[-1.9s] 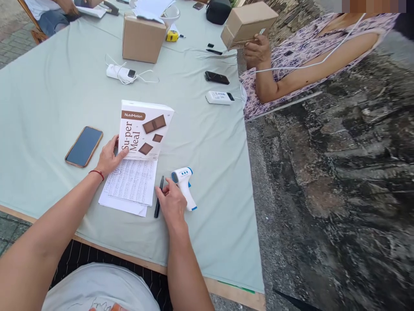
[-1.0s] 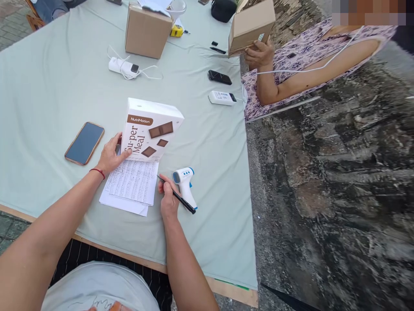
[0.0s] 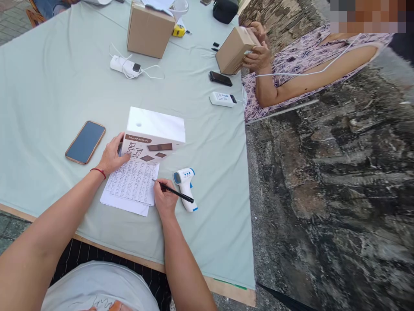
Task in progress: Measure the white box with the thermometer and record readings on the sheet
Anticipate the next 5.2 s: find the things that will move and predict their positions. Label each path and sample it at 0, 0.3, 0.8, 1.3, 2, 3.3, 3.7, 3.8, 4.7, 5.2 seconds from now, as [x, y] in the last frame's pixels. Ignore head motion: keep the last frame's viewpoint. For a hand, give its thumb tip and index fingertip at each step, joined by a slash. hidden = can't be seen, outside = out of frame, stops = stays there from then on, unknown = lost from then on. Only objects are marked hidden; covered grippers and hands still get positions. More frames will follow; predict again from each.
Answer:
white Super Meal box: [153, 139] [152, 139] [153, 139] [153, 139] [152, 139] hidden [148, 130] stops
black pen: [173, 191] [174, 191] [175, 191] [174, 191] [175, 192] [156, 201] stops
white and blue infrared thermometer: [186, 187] [186, 187] [186, 187] [186, 187] [186, 187] [185, 183] [153, 166] [151, 164] [147, 166] [183, 178]
right hand: [157, 182]/[155, 183] [157, 182]/[155, 183] [158, 182]/[157, 183] [158, 182]/[156, 183] [158, 183]/[157, 184] [177, 184]/[186, 180] [151, 169]/[145, 174] [148, 166]/[144, 172] [145, 168]/[141, 173] [176, 180]/[172, 183]

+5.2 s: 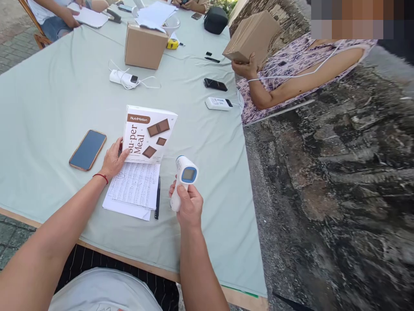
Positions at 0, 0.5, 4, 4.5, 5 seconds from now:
black pen: [158, 198] [158, 198] [176, 198] [176, 198] [148, 200]
right hand: [177, 184]/[174, 187] [180, 184]/[192, 179] [159, 188]/[158, 189] [159, 188]/[158, 190] [157, 191]/[147, 181]

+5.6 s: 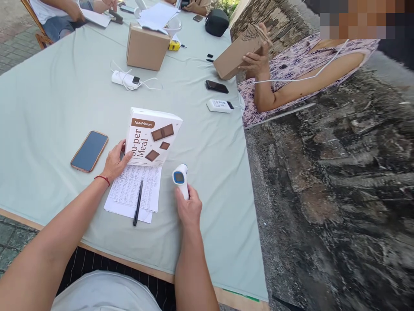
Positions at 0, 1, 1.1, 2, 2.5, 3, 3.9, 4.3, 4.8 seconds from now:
black pen: [138, 203] [138, 203] [138, 203] [138, 203] [138, 203] [139, 203] [182, 201] [177, 200] [177, 200]
white and blue infrared thermometer: [182, 184] [156, 176] [157, 176] [192, 183] [181, 184] [183, 187] stops
right hand: [176, 188]/[179, 186] [152, 181]/[150, 182] [152, 181]/[150, 182] [185, 187]/[181, 191] [176, 188]/[184, 182] [147, 193]/[137, 187] [164, 190]/[163, 190] [161, 190]/[159, 191] [161, 190]/[159, 191]

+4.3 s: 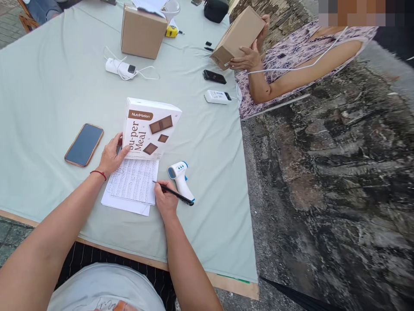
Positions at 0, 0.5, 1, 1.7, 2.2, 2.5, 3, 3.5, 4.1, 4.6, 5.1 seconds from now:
black pen: [173, 193] [174, 193] [174, 193] [175, 193] [177, 195] [150, 197] [130, 195] stops
white and blue infrared thermometer: [180, 180] [180, 180] [180, 180] [180, 180] [180, 180] [180, 180] [178, 177] [156, 171] [153, 170] [152, 170] [179, 175]
right hand: [158, 183]/[156, 184] [158, 184]/[156, 185] [158, 184]/[156, 185] [160, 184]/[158, 185] [162, 183]/[160, 184] [153, 187]/[147, 175] [175, 182]/[188, 174] [151, 176]/[147, 176] [149, 173]/[149, 178] [146, 175]/[146, 176] [173, 177]/[170, 179]

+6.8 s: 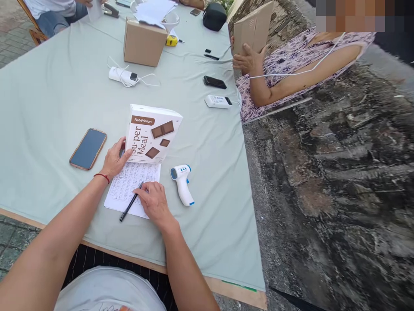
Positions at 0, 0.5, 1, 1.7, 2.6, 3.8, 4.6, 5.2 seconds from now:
black pen: [131, 202] [184, 197] [178, 196] [177, 196] [180, 196] [132, 196] stops
white and blue infrared thermometer: [182, 183] [182, 183] [182, 183] [182, 183] [182, 183] [182, 183] [160, 175] [155, 172]
right hand: [141, 192]/[133, 191] [168, 187]/[167, 186] [161, 188]/[159, 189] [160, 188]/[159, 190] [162, 188]/[161, 190] [148, 191]/[139, 178] [156, 181]/[152, 179] [153, 175]/[148, 178]

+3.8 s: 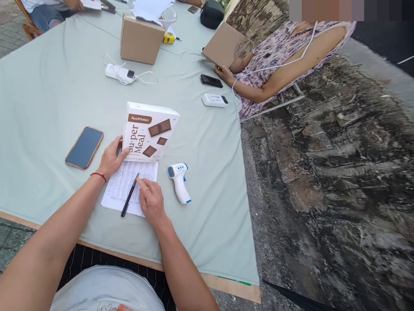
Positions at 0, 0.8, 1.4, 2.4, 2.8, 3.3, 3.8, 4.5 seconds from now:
white and blue infrared thermometer: [179, 181] [158, 173] [152, 171] [155, 173] [193, 177] [191, 176] [176, 178] [179, 182]
right hand: [145, 190]/[137, 177] [153, 180]/[150, 178] [150, 174]/[146, 177] [153, 177]/[149, 178] [193, 178]/[185, 184] [190, 179]/[181, 184] [171, 181]/[179, 178] [139, 190]/[132, 188]

